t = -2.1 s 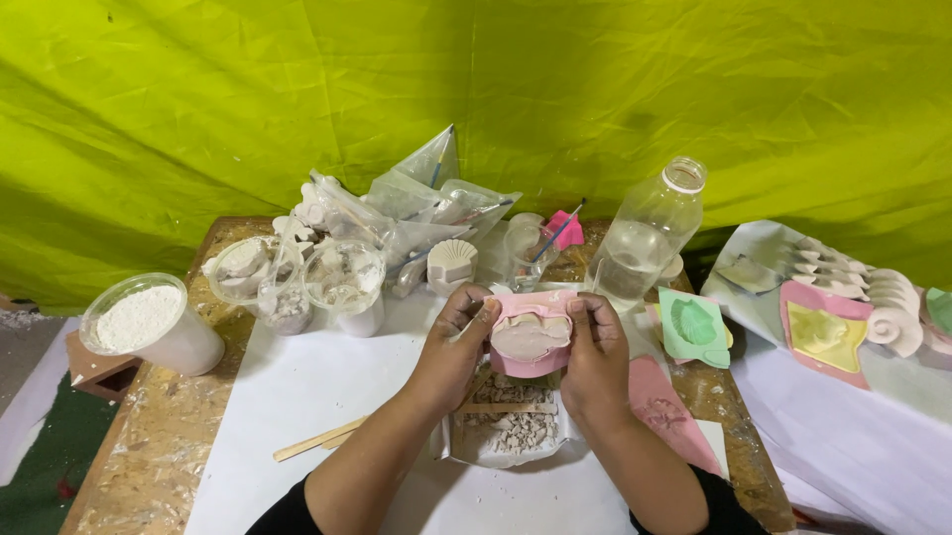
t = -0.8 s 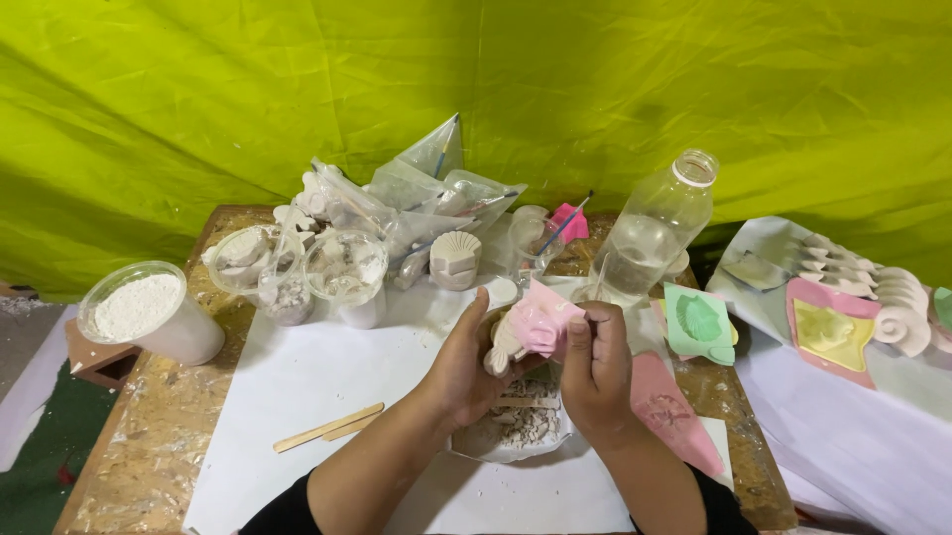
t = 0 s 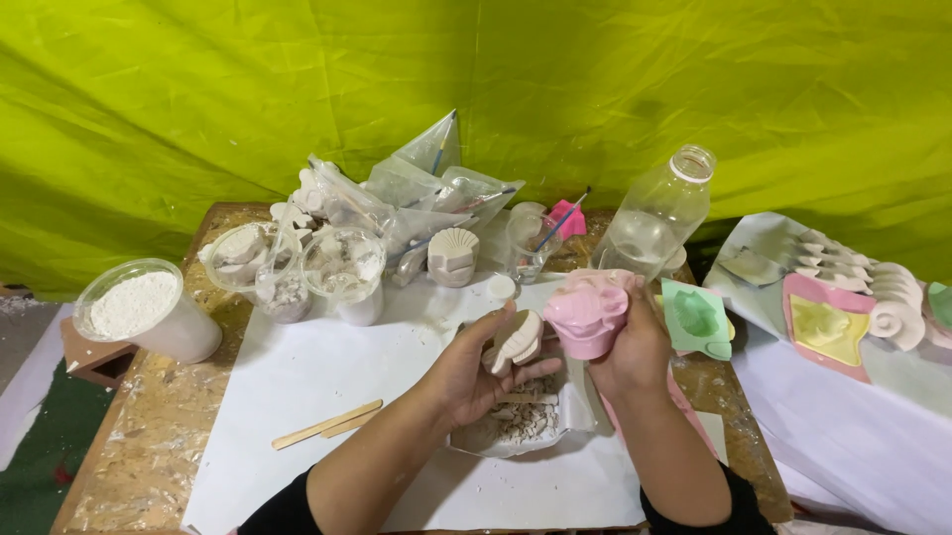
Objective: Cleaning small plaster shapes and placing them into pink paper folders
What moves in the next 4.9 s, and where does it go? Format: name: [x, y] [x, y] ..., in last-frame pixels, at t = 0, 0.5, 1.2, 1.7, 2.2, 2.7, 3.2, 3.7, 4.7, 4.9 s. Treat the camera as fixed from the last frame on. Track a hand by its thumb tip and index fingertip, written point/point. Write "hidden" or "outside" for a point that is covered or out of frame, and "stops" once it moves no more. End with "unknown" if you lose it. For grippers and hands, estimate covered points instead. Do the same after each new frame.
pink silicone mold: [589, 311] [579, 317] [580, 310] [567, 310] [568, 315] [566, 319] [568, 318] [753, 272] [701, 305] [702, 310]
small white plaster shape: [516, 340] [507, 334] [497, 327] [499, 324] [498, 325] [498, 324] [488, 320] [495, 324] stops
left hand: [515, 306]/[542, 320] [505, 303]/[524, 316] [492, 296]/[508, 308] [492, 293]/[505, 300] [495, 292]/[506, 304] [495, 293]/[503, 302] [484, 280]/[499, 292] [482, 289]/[518, 300] [493, 292]/[517, 304] [511, 297]/[501, 306]
right hand: [635, 283]/[615, 270] [631, 273]/[580, 277] [571, 308]/[591, 291] [562, 308]/[584, 284] [549, 308]/[573, 297] [556, 318]/[575, 299] [569, 308]/[587, 291] [772, 261]/[804, 259] [718, 311]/[758, 252] [744, 294]/[795, 232]

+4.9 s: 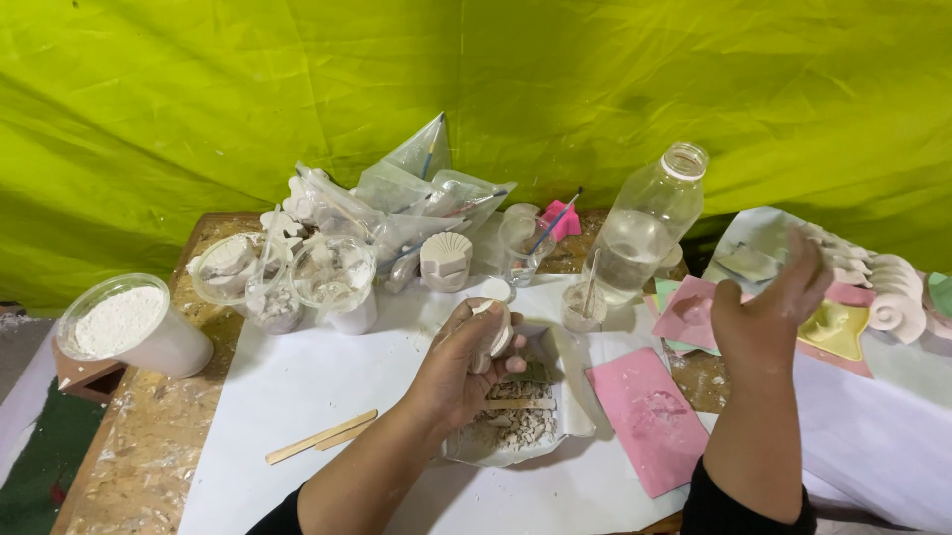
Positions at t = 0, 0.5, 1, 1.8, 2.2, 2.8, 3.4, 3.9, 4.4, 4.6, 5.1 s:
small white plaster shape: [491, 334] [486, 319] [480, 317] [459, 325] [484, 337] [482, 338] [472, 334] [472, 334] [491, 346] stops
gray-green sandpaper piece: [535, 367] [535, 367] [506, 374] [525, 324] [490, 339] [498, 343] [493, 355] [476, 367] [510, 334] [506, 339] [515, 336]
left hand: [501, 307]/[492, 316] [492, 305]/[494, 291] [485, 308]/[480, 290] [438, 287]/[484, 295] [466, 296]/[517, 309] [472, 295]/[509, 308] [464, 298]/[509, 307] [463, 293]/[511, 304] [490, 296]/[515, 320] [481, 299]/[515, 319] [483, 303]/[505, 321]
right hand: [739, 296]/[789, 232] [516, 376]/[524, 374] [520, 384]/[523, 363] [540, 331]/[541, 333] [511, 353]/[507, 359] [510, 351]/[515, 364] [499, 359]/[496, 369] [491, 364]/[490, 379] [529, 336]/[523, 345] [521, 337]/[518, 348] [526, 342]/[528, 348]

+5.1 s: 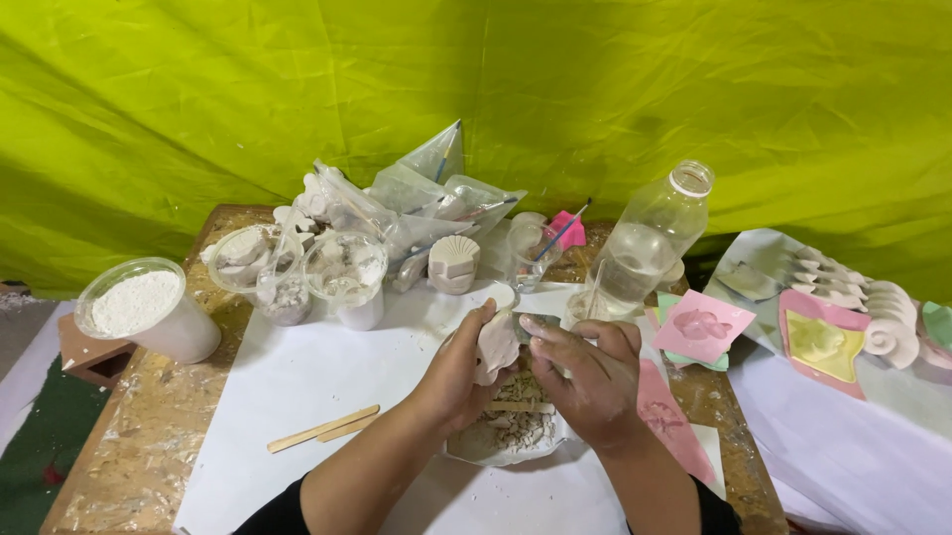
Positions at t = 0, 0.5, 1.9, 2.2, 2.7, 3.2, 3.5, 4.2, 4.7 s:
small white plaster shape: [497, 345] [501, 341] [498, 336] [498, 335] [496, 341] [492, 337] [494, 335] [491, 337] [481, 328]
gray-green sandpaper piece: [535, 327] [511, 348] [497, 369] [501, 361] [518, 350] [507, 351] [519, 335] [521, 333] [486, 361]
left hand: [493, 303]/[513, 322] [493, 302]/[526, 327] [483, 296]/[522, 318] [484, 299]/[520, 321] [488, 302]/[519, 322] [482, 300]/[517, 315] [487, 294]/[523, 311] [487, 297]/[522, 317] [470, 290]/[505, 309]
right hand: [535, 342]/[537, 348] [512, 360]/[510, 369] [510, 386]/[509, 386] [508, 381]/[509, 375] [521, 375]/[523, 375] [513, 376]/[518, 373] [522, 354]/[526, 354] [533, 341]/[522, 344] [497, 375]/[497, 383]

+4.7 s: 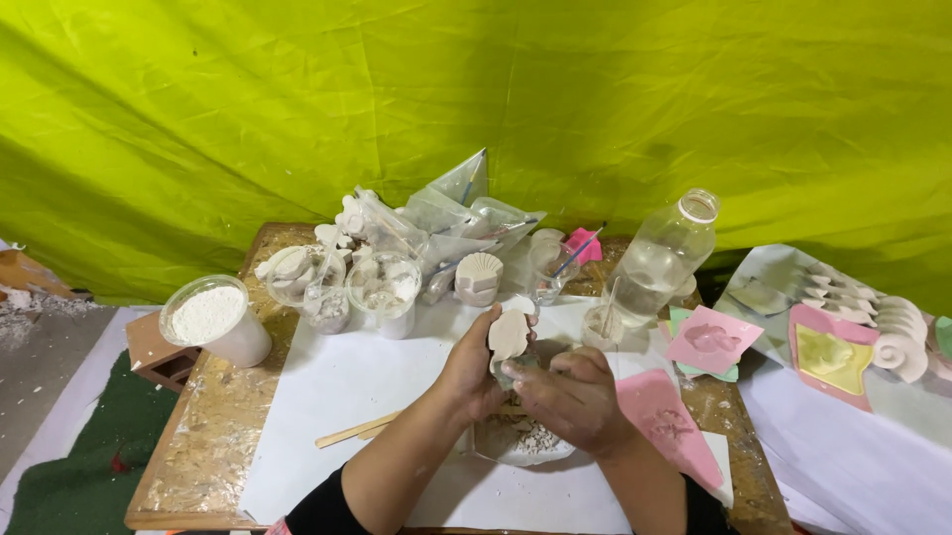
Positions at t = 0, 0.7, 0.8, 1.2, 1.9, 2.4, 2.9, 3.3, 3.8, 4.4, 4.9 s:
gray-green sandpaper piece: [513, 370] [536, 354] [514, 373] [513, 381] [514, 376] [542, 348] [543, 350] [538, 359] [534, 354] [545, 347] [547, 345]
left hand: [498, 306]/[529, 324] [509, 314]/[539, 330] [508, 308]/[537, 331] [517, 313]/[552, 342] [507, 311]/[542, 325] [515, 314]/[538, 324] stops
right hand: [523, 382]/[523, 389] [528, 371]/[526, 366] [523, 384]/[524, 392] [526, 389]/[522, 391] [520, 391]/[515, 389] [548, 361]/[552, 364] [550, 362]/[551, 366] [543, 371]/[542, 373] [542, 364]/[540, 370] [554, 358]/[554, 363] [555, 361]/[557, 364]

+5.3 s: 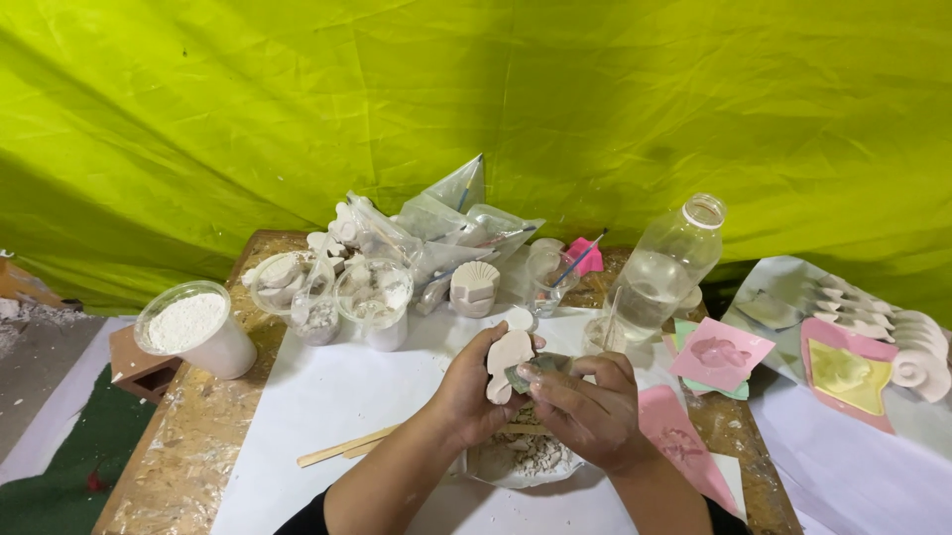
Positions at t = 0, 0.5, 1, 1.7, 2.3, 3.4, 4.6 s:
small white plaster shape: [507, 361] [505, 363] [508, 364] [518, 384] [515, 389] [516, 388] [521, 382]
gray-green sandpaper piece: [531, 372] [535, 366] [539, 356] [540, 360] [525, 374] [528, 369] [554, 348]
left hand: [507, 325]/[536, 341] [505, 326]/[539, 343] [510, 326]/[528, 340] [525, 339]/[529, 364] [531, 347]/[549, 374] [528, 342]/[546, 370] [526, 344]/[536, 355]
right hand: [540, 388]/[537, 388] [544, 376]/[544, 380] [551, 367]/[546, 368] [544, 377]/[542, 378] [530, 397]/[522, 400] [536, 390]/[531, 387] [565, 358]/[563, 353]

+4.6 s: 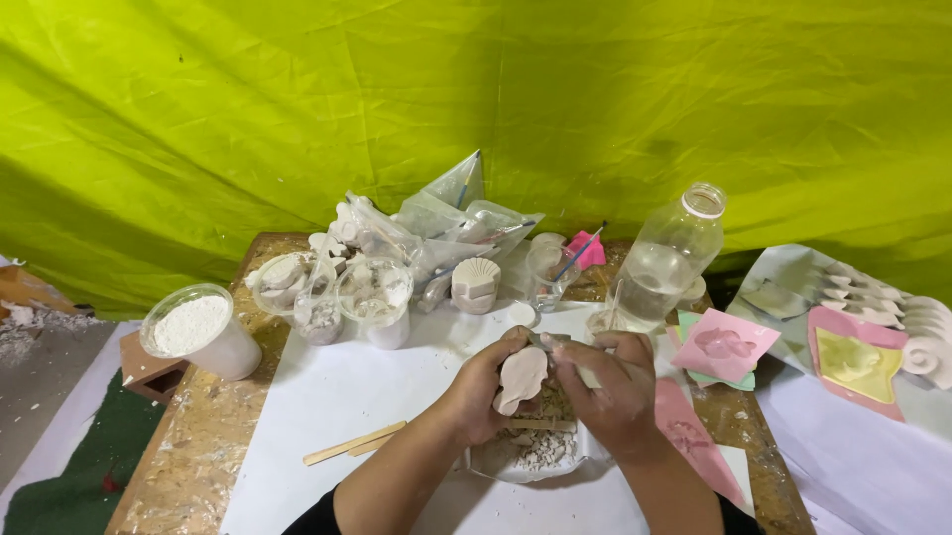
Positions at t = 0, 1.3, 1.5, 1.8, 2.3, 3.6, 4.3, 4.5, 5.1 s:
small white plaster shape: [521, 377] [492, 350] [488, 349] [490, 350] [495, 347] [501, 355] [507, 364] [511, 360] [516, 377]
gray-green sandpaper piece: [552, 342] [503, 380] [507, 386] [515, 371] [495, 388] [526, 350] [523, 363] [508, 382] [534, 352]
left hand: [525, 339]/[535, 349] [492, 330]/[512, 333] [492, 327]/[504, 323] [492, 327]/[505, 326] [483, 319]/[510, 335] [500, 321]/[514, 323] [507, 330]/[524, 333] [510, 328]/[523, 336] [516, 336]/[527, 341]
right hand: [563, 352]/[561, 347] [522, 381]/[506, 385] [522, 388]/[510, 396] [525, 382]/[519, 383] [510, 401]/[499, 400] [545, 356]/[536, 364] [542, 369]/[528, 378] [523, 390]/[510, 393] [546, 361]/[542, 360]

